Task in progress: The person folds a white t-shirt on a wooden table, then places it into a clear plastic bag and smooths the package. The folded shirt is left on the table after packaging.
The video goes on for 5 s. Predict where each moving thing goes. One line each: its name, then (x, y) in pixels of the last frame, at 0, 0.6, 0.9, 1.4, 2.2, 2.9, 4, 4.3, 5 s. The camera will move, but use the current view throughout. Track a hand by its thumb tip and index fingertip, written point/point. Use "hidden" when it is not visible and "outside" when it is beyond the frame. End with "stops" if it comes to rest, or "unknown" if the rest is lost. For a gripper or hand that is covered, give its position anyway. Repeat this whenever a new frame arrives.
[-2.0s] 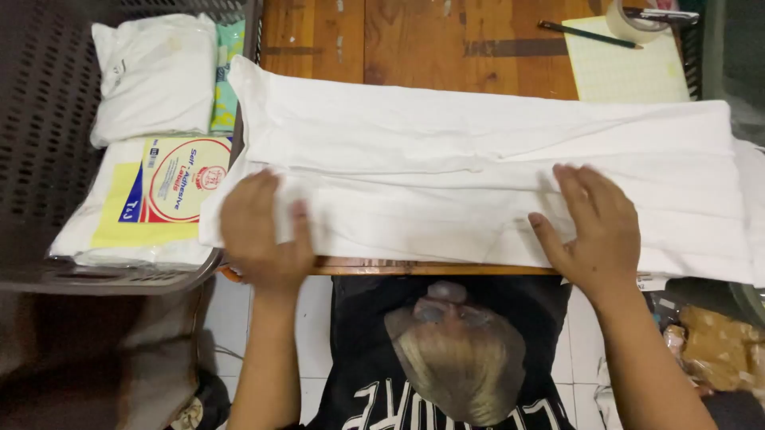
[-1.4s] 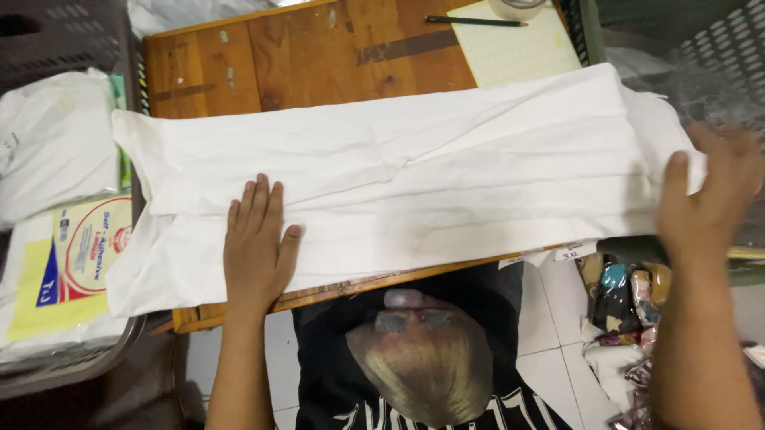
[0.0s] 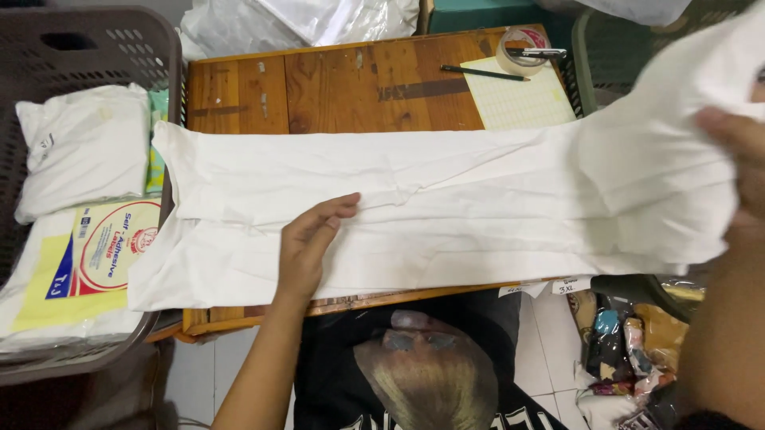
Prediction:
white t-shirt: (442, 209) (375, 213) (371, 210) (367, 208) (367, 211) (362, 205) (361, 209) (356, 211) (359, 217)
left hand: (337, 218)/(355, 215) (399, 194)/(396, 164) (385, 209)/(355, 162) (387, 244)/(333, 183) (358, 202)/(344, 184) (364, 124)/(360, 130) (411, 265)/(379, 210) (435, 194)/(406, 165) (409, 159)/(380, 127)
right hand: (656, 127)/(651, 94) (542, 188)/(544, 161) (526, 200)/(529, 168) (509, 216)/(521, 180) (378, 286)/(371, 271) (357, 283)/(366, 289) (510, 212)/(523, 183) (489, 177)/(508, 145) (514, 146)/(526, 119)

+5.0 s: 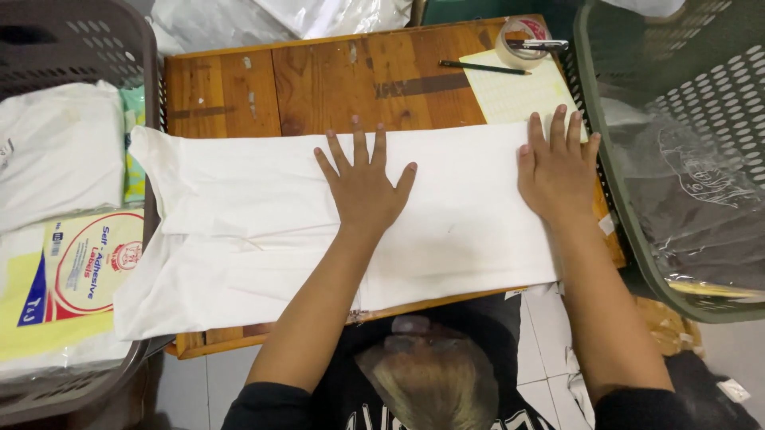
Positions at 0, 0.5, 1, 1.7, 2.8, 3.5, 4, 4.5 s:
white t-shirt: (359, 227) (350, 226) (363, 220) (363, 223) (389, 222) (381, 218) stops
left hand: (411, 165)/(378, 131) (423, 173)/(387, 130) (434, 281)/(410, 229) (397, 247)/(364, 203) (414, 176)/(435, 154) (305, 174)/(318, 157) (294, 185)/(277, 135) (383, 177)/(374, 136)
right hand: (520, 148)/(529, 118) (543, 221)/(558, 189) (492, 241)/(499, 204) (537, 199)/(560, 186) (454, 221)/(454, 127) (434, 226)/(445, 186) (439, 230)/(448, 191) (399, 194)/(427, 155)

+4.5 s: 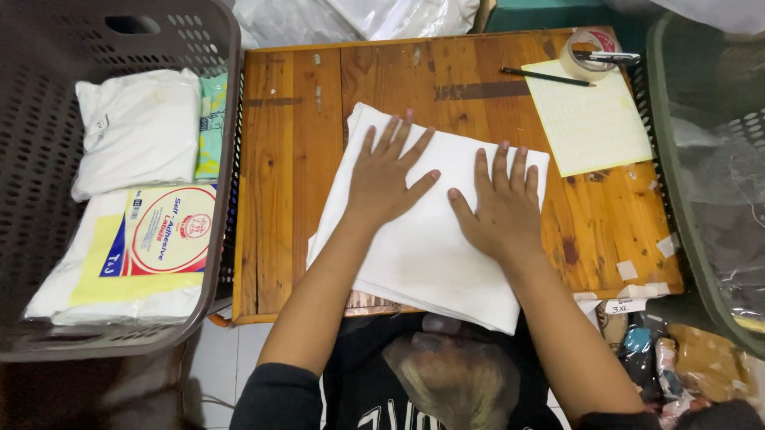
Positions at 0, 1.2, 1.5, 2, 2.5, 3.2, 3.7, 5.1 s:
left hand: (439, 173)/(433, 134) (381, 250)/(347, 209) (336, 248)/(314, 219) (334, 234)/(321, 241) (333, 222)/(325, 211) (369, 188)/(345, 169) (376, 131)/(367, 122) (427, 264)/(437, 223)
right hand: (452, 191)/(482, 156) (458, 265)/(483, 218) (462, 267)/(494, 221) (458, 324)/(459, 272) (505, 316)/(500, 277) (505, 202)/(520, 169) (520, 163)/(526, 161) (441, 273)/(463, 225)

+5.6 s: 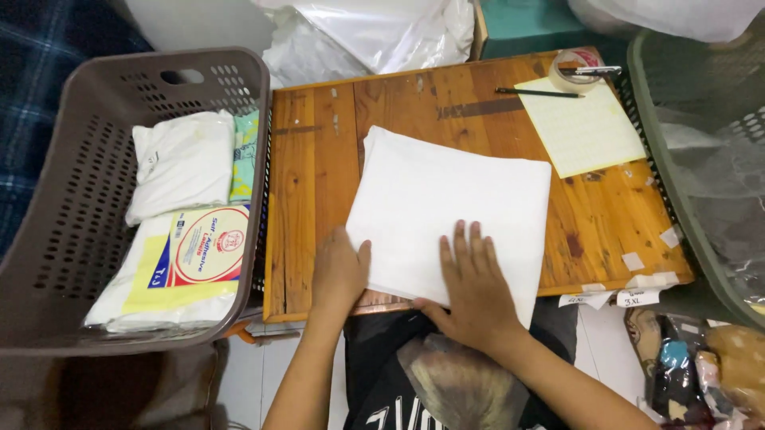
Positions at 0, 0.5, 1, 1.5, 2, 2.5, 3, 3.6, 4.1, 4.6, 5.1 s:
white t-shirt: (448, 225) (451, 239) (445, 257) (454, 265) (453, 279) (478, 274) (451, 208) (439, 211) (440, 217) (440, 225) (443, 241)
left hand: (369, 244)/(350, 231) (376, 262)/(369, 247) (318, 230)/(316, 196) (327, 229)/(352, 210) (351, 267)/(354, 256) (290, 310)/(357, 240) (362, 91)/(330, 94) (401, 269)/(383, 230) (377, 282)/(356, 251) (384, 311)/(365, 270) (459, 146)/(456, 132)
right hand: (413, 303)/(446, 238) (390, 298)/(388, 252) (435, 325)/(397, 302) (409, 334)/(384, 338) (510, 349)/(481, 330) (605, 285)/(600, 251) (544, 137)/(570, 123) (474, 300)/(480, 251) (502, 289)/(525, 248) (527, 269)/(546, 236) (511, 194)/(516, 175)

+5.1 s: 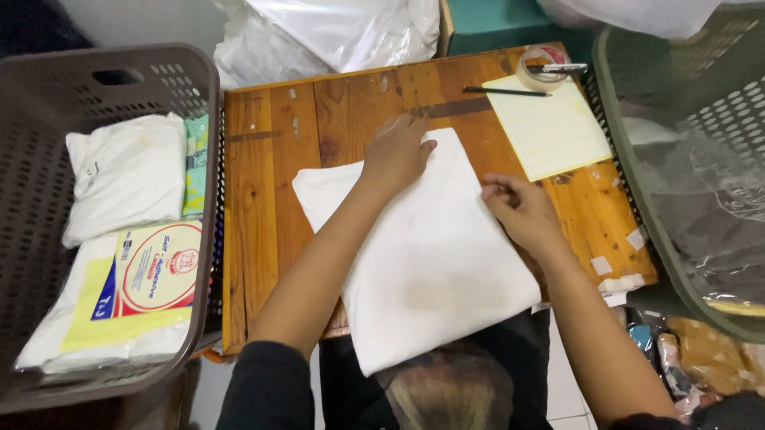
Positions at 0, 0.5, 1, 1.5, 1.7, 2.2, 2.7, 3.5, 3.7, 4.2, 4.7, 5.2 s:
white t-shirt: (418, 248) (418, 239) (421, 238) (421, 231) (416, 222) (413, 227) (411, 236) (412, 242) (412, 243) (408, 228) stops
clear plastic bag: hidden hidden hidden hidden hidden hidden hidden hidden hidden outside outside (681, 196)
left hand: (431, 148)/(428, 132) (444, 113)/(443, 109) (439, 123)/(434, 118) (446, 105)/(445, 97) (412, 184)/(400, 157) (428, 306)/(424, 258) (390, 344)/(411, 318) (405, 386)/(363, 339) (445, 348)/(439, 297) (436, 327)/(443, 286) (431, 318)/(442, 282) (448, 333)/(434, 279)
right hand: (487, 197)/(491, 176) (445, 124)/(453, 103) (446, 118)/(455, 97) (443, 127)/(448, 94) (421, 170)/(415, 131) (422, 159)/(417, 132) (457, 346)/(422, 277) (459, 346)/(450, 282) (444, 338)/(434, 281) (620, 208)/(621, 172) (683, 178)/(691, 177) (585, 274)/(574, 255)

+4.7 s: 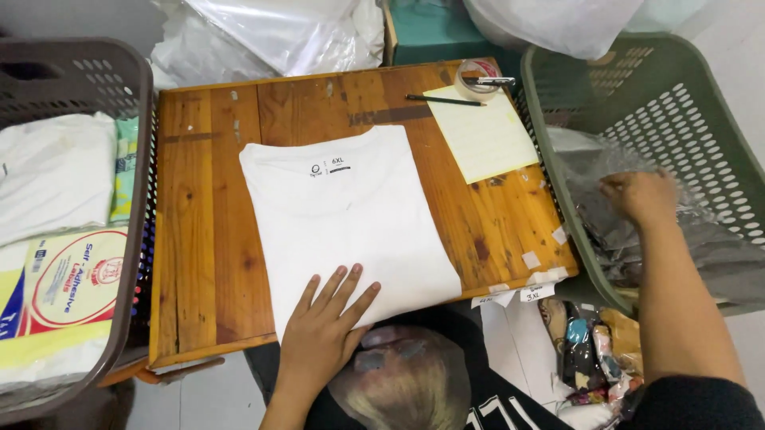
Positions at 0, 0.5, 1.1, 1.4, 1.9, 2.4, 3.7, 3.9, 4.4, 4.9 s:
white t-shirt: (347, 227) (347, 227) (347, 227) (347, 227) (347, 227) (347, 227) (419, 222) (459, 216) (438, 223) (420, 264)
clear plastic bag: (663, 215) (575, 195) (427, 219) (390, 208) (306, 215) (234, 214) (248, 153) (247, 148) (250, 126) (271, 128)
left hand: (370, 320)/(379, 283) (380, 332)/(367, 279) (343, 293)/(350, 303) (320, 298)/(337, 295) (303, 309)/(325, 284) (368, 311)/(334, 257) (321, 185)/(311, 157) (324, 175)/(325, 184) (336, 159)/(342, 174) (330, 170)/(349, 186)
right hand: (599, 186)/(606, 186) (506, 270)/(497, 253) (408, 307)/(397, 302) (419, 296)/(392, 282) (399, 237)/(384, 209) (364, 186)/(339, 156) (452, 179)/(455, 166) (471, 162)/(457, 149) (419, 150)/(426, 142) (372, 193)/(374, 177)

